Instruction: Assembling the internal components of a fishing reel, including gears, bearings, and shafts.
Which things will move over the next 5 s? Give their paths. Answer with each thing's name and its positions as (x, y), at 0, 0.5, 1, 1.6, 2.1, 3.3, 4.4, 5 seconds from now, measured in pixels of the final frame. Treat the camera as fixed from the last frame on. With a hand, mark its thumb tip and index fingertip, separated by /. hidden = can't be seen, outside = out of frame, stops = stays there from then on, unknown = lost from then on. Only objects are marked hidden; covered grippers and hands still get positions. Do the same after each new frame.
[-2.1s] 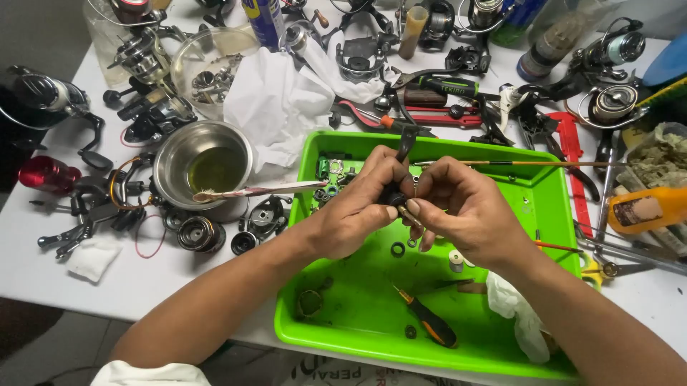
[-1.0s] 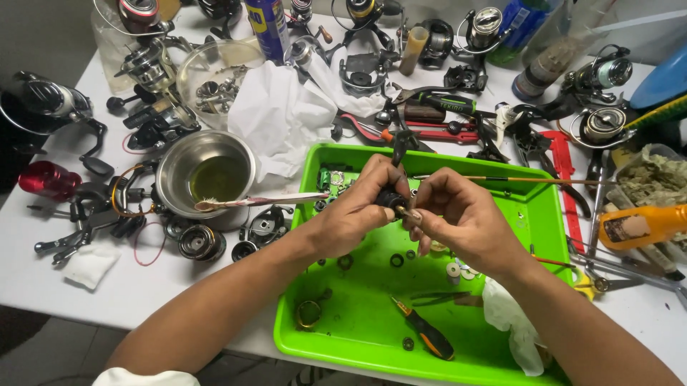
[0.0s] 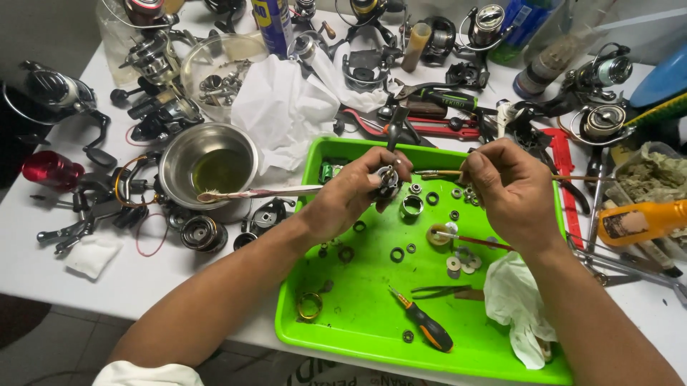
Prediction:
dark fishing reel body with shaft: (386, 181) (389, 183) (393, 212) (389, 212) (372, 174) (375, 171) (389, 202) (392, 210)
silver cylindrical bearing sleeve: (411, 207) (411, 207) (411, 207) (411, 207) (411, 207) (438, 204) (446, 218) (415, 224)
left hand: (375, 179)/(403, 167) (393, 210)/(415, 183) (402, 239)/(425, 203) (395, 235)/(422, 195) (380, 186)/(393, 162) (390, 194)/(391, 156) (401, 230)/(406, 191) (407, 241)/(413, 196)
right hand: (474, 157)/(465, 166) (449, 178)/(450, 155) (417, 220)/(409, 209) (419, 226)/(435, 230) (470, 186)/(462, 172) (444, 227)/(428, 180) (446, 233)/(450, 197) (416, 241)/(413, 208)

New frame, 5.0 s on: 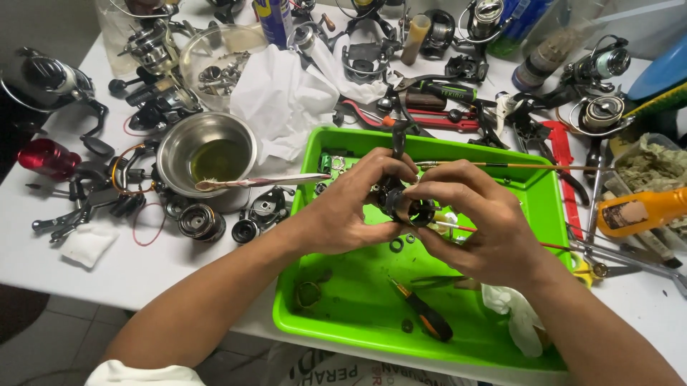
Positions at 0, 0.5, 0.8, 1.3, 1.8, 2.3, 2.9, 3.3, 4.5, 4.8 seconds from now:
dark fishing reel body with shaft: (391, 195) (394, 200) (396, 203) (396, 204) (399, 207) (400, 213) (400, 217) (401, 221) (399, 226) (400, 227)
silver cylindrical bearing sleeve: (414, 209) (413, 203) (416, 203) (412, 207) (410, 213) (410, 223) (410, 230) (414, 237) (411, 243) (409, 243)
left hand: (406, 227)/(412, 181) (409, 236)/(414, 184) (405, 234)/(410, 195) (403, 234)/(413, 195) (402, 240)/(411, 203) (400, 246)/(411, 211) (403, 252)/(417, 213) (403, 257)/(421, 213) (401, 259)/(420, 219) (400, 258)/(421, 221)
right hand: (415, 226)/(412, 192) (424, 217)/(412, 183) (426, 215)/(414, 184) (423, 223)/(408, 185) (422, 231)/(412, 194) (420, 240)/(410, 203) (414, 247)/(406, 207) (416, 254)/(408, 217) (412, 256)/(404, 224) (408, 252)/(405, 225)

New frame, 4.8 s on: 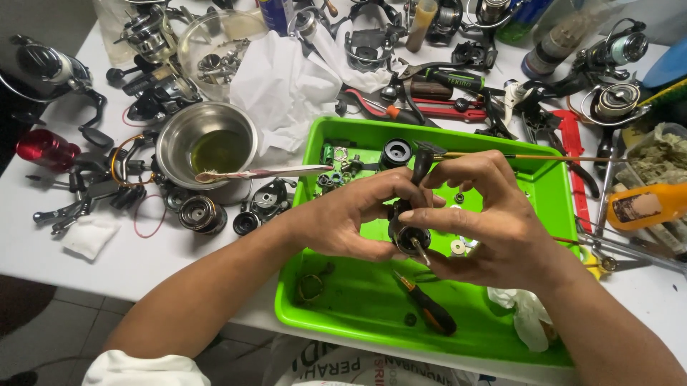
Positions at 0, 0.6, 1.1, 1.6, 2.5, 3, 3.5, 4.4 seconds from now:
dark fishing reel body with shaft: (403, 220) (401, 222) (400, 220) (398, 204) (384, 175) (378, 166) (373, 170) (345, 128)
silver cylindrical bearing sleeve: (412, 237) (411, 239) (405, 232) (423, 205) (412, 178) (399, 177) (387, 179) (364, 131)
left hand: (402, 252)/(425, 213) (399, 263)/(426, 217) (402, 253)/(421, 214) (405, 241)/(428, 178) (400, 196)/(412, 165) (378, 187)/(370, 138) (375, 185)/(393, 126) (352, 142)/(347, 92)
right hand: (411, 246)/(408, 217) (411, 243)/(405, 221) (405, 244)/(400, 210) (429, 221)/(423, 181) (430, 204)/(438, 143) (484, 163)/(477, 188) (473, 169)/(470, 163) (545, 121)/(553, 153)

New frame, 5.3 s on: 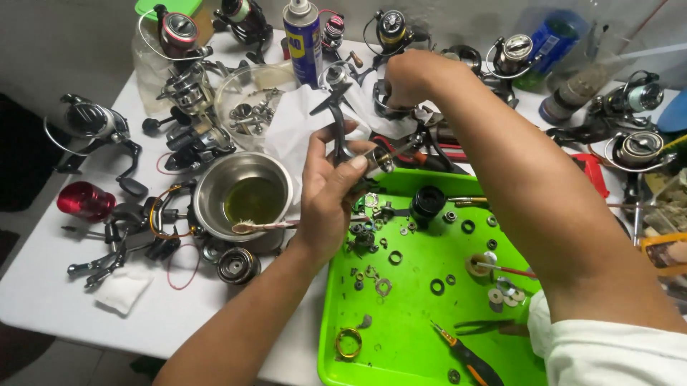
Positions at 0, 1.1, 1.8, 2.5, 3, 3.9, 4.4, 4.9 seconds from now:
dark fishing reel body with shaft: (355, 164) (443, 232) (443, 229) (435, 222) (439, 224) (439, 222) (445, 230) (420, 207)
silver cylindrical bearing sleeve: (378, 160) (480, 233) (470, 234) (459, 226) (465, 225) hidden hidden hidden
dark reel rotor with wire bail: (393, 99) (565, 232) (558, 257) (545, 246) (529, 243) (519, 247) (504, 248) (491, 232)
left hand: (362, 162)/(351, 128) (475, 253)/(462, 186) (462, 256)/(458, 192) (452, 247)/(446, 189) (459, 251)/(452, 196) (450, 238)/(447, 199) (456, 241)/(461, 206) (425, 208)/(427, 190)
right hand: (393, 104)/(404, 104) (557, 243)/(541, 206) (496, 268)/(511, 215) (493, 251)/(487, 212) (505, 235)/(477, 210) (484, 253)/(477, 224) (482, 245)/(471, 234) (547, 222)/(530, 176)

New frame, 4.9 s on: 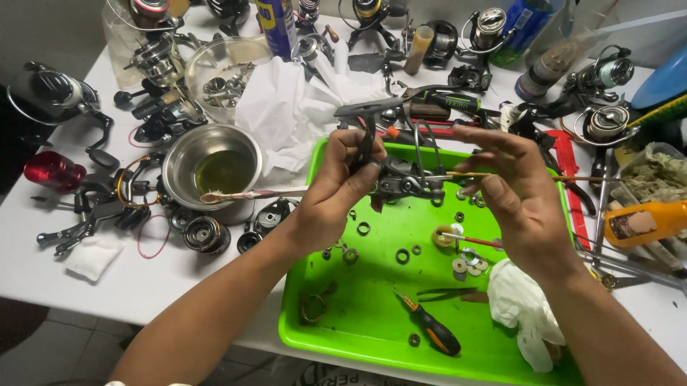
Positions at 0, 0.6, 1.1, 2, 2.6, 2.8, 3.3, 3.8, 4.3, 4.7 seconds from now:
dark fishing reel body with shaft: (368, 169) (359, 160) (381, 184) (362, 166) (352, 159) (352, 158) (383, 190) (364, 177) (366, 201) (370, 209)
silver cylindrical bearing sleeve: hidden hidden hidden hidden hidden hidden hidden (386, 181) (376, 208) (382, 218)
dark reel rotor with wire bail: (406, 176) (398, 160) (416, 190) (398, 163) (389, 139) (388, 132) (425, 201) (505, 174) (523, 176) (513, 210)
left hand: (373, 170)/(376, 153) (363, 158)/(363, 128) (374, 170)/(386, 148) (359, 155)/(365, 132) (350, 148)/(345, 134) (352, 148)/(347, 134) (392, 195)/(391, 168) (366, 167)/(363, 146) (372, 201)/(376, 175) (381, 212)/(389, 187)
right hand: (486, 181)/(477, 140) (497, 177)/(489, 196) (523, 176)/(493, 152) (529, 146)/(489, 173) (529, 181)/(451, 154) (516, 212)/(457, 214) (422, 245)/(452, 139) (517, 210)/(565, 112) (584, 161)/(489, 115) (573, 181)/(455, 133)

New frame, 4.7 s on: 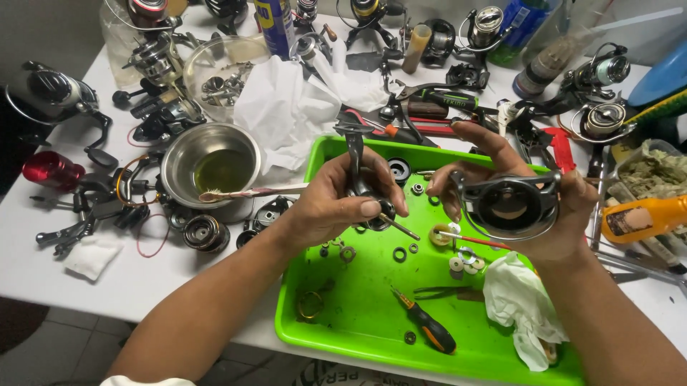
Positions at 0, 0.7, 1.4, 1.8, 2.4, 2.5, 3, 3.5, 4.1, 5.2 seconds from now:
dark fishing reel body with shaft: (367, 205) (366, 198) (362, 196) (356, 183) (312, 143) (316, 142) (339, 162) (398, 189) (416, 208) (410, 199)
silver cylindrical bearing sleeve: (379, 213) (377, 206) (375, 206) (364, 186) (319, 145) (323, 143) (347, 165) (413, 202) (430, 223) (433, 204)
dark reel rotor with wire bail: (508, 203) (506, 192) (504, 180) (472, 154) (352, 58) (348, 58) (362, 63) (375, 62) stops
left hand: (378, 208)/(386, 182) (371, 199)/(383, 167) (372, 217)/(379, 174) (352, 182)/(370, 156) (304, 125)/(315, 118) (311, 128)/(317, 117) (341, 147)/(349, 135) (409, 198)/(411, 148) (430, 221)/(420, 180) (440, 220)/(418, 178)
right hand: (567, 174)/(452, 129) (561, 170)/(462, 121) (564, 164)/(470, 112) (489, 148)/(477, 104) (337, 80)/(343, 22) (337, 80)/(338, 24) (358, 85)/(356, 26) (442, 231)/(439, 180) (450, 233)/(446, 216) (460, 198)/(446, 190)

